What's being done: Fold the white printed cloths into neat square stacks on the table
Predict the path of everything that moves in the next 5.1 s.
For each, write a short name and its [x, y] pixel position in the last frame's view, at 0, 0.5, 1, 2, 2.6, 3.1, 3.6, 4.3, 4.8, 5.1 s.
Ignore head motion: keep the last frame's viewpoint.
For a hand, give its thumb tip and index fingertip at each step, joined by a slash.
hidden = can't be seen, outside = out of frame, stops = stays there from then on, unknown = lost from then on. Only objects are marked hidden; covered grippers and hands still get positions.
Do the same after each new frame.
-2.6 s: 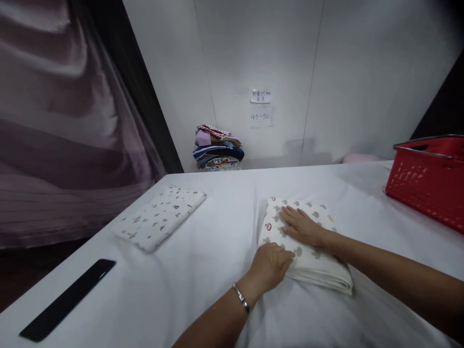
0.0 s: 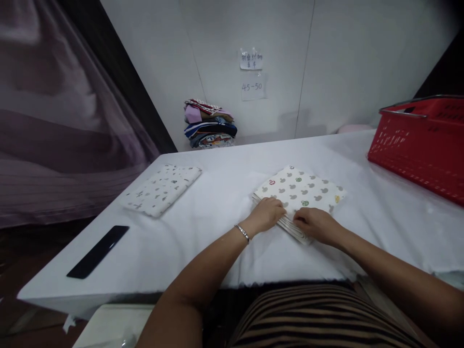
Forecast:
left hand: [286, 215]/[284, 217] [281, 213]/[282, 216] [279, 218]/[283, 216] [282, 212]/[280, 216] [294, 215]/[291, 199] [295, 215]/[292, 200] [295, 212]/[291, 197] [276, 196]/[264, 185] [267, 193]/[256, 190] [269, 191]/[259, 187]
right hand: [297, 221]/[297, 226] [294, 218]/[298, 225] [291, 228]/[293, 228] [290, 229]/[291, 236] [309, 200]/[303, 193] [301, 188]/[300, 177] [272, 185]/[271, 174] [281, 178]/[283, 168] [301, 177]/[306, 175] unknown

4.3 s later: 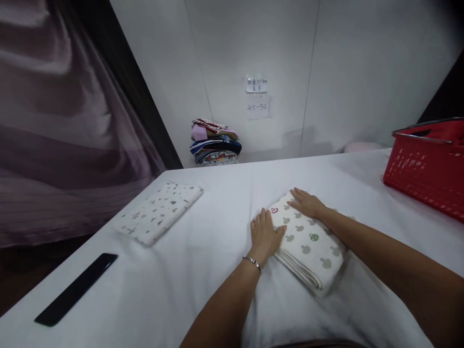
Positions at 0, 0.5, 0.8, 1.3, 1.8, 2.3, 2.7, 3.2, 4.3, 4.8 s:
folded cream cloth with gray mouse-head print: [306, 237] [309, 235] [312, 231] [306, 217] [313, 217] stops
left hand: [284, 226]/[271, 211] [274, 222]/[261, 216] [276, 219]/[265, 213] [272, 204]/[264, 199] [290, 237]/[289, 243] [292, 240]/[292, 245] [290, 239]/[292, 243] [286, 233]/[289, 241] [286, 219]/[282, 229] [279, 215]/[277, 221]
right hand: [289, 203]/[291, 191] [311, 203]/[317, 200] unknown

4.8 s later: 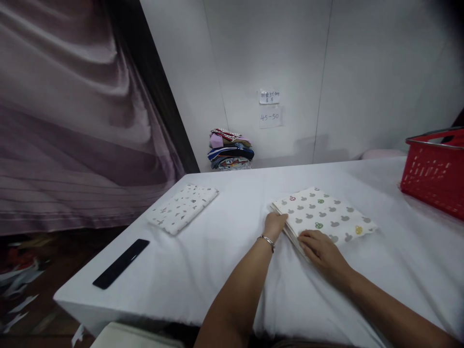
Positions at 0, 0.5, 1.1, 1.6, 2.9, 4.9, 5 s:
left hand: [287, 216]/[285, 221] [282, 211]/[280, 215] [277, 206]/[269, 202] [291, 210]/[287, 202] [319, 233]/[312, 216] [280, 205]/[274, 201] [280, 205]/[275, 202]
right hand: [303, 245]/[297, 243] [303, 244]/[296, 243] [302, 242]/[296, 241] [303, 259]/[294, 240] [371, 229]/[359, 219] [316, 197]/[324, 195] [315, 195]/[323, 191]

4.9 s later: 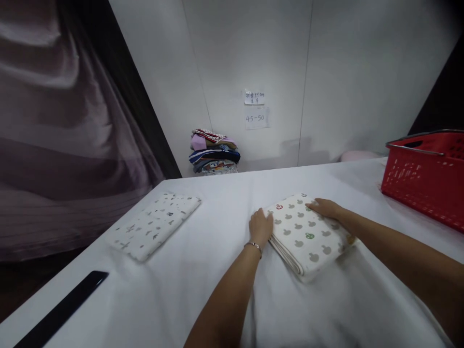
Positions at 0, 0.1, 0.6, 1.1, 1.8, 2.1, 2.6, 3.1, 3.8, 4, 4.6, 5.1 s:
folded cream cloth with gray mouse-head print: [307, 234] [308, 232] [309, 221] [312, 218] [310, 215] [309, 215] [310, 214] [309, 217] [308, 218] [309, 218] [311, 220] [318, 224]
left hand: [271, 215]/[264, 210] [271, 215]/[265, 211] [275, 215]/[268, 210] [290, 227]/[293, 230] [286, 226]/[291, 230] [288, 235]/[291, 233] [290, 234]/[291, 234] [292, 237]/[291, 237] [302, 228]/[301, 217] [301, 227]/[300, 216] [292, 214]/[287, 204] [288, 225]/[285, 222]
right hand: [307, 204]/[314, 200] [306, 201]/[312, 196] [311, 201]/[308, 198] [315, 238]/[316, 246] [316, 241]/[319, 251] [315, 248]/[314, 250] [329, 248]/[315, 241] unknown

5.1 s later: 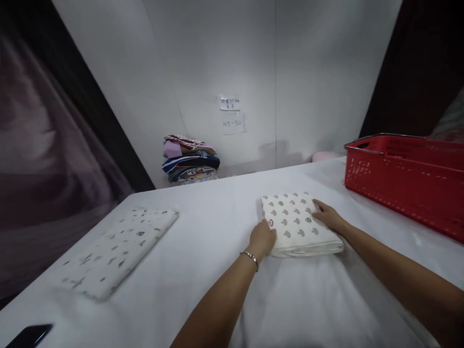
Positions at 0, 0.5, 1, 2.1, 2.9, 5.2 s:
left hand: [271, 228]/[268, 226] [275, 238]/[268, 231] [277, 216]/[273, 210] [274, 215]/[261, 215] [280, 230]/[265, 220] [292, 242]/[275, 234]
right hand: [312, 212]/[311, 198] [274, 226]/[272, 215] [276, 230]/[272, 219] [313, 218]/[320, 207] [285, 231]/[282, 219] [332, 225]/[331, 214]

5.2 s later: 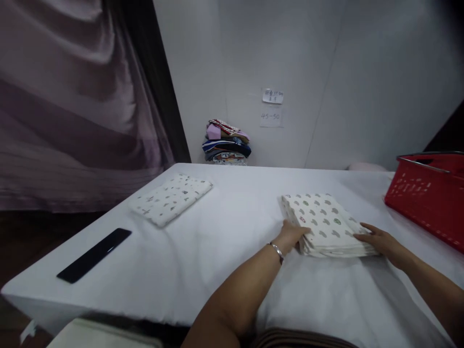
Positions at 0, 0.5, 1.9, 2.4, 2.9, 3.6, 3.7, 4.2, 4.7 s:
folded cream cloth with gray mouse-head print: [324, 223] [315, 226] [329, 221] [330, 221] [325, 220] [325, 219] [325, 219] [327, 219] [323, 216]
left hand: [311, 230]/[294, 222] [313, 243]/[298, 227] [321, 250]/[319, 244] [316, 248]/[315, 253] [313, 250]/[314, 255] [313, 251]/[317, 253] [313, 249]/[314, 254] [320, 249]/[314, 253] [332, 245]/[328, 248]
right hand: [357, 229]/[358, 221] [324, 227]/[321, 214] [344, 249]/[334, 244] [342, 248]/[331, 246] [378, 244]/[373, 235] [377, 243]/[368, 237] [377, 245]/[369, 240] [378, 246]/[369, 235] [368, 240]/[360, 242]

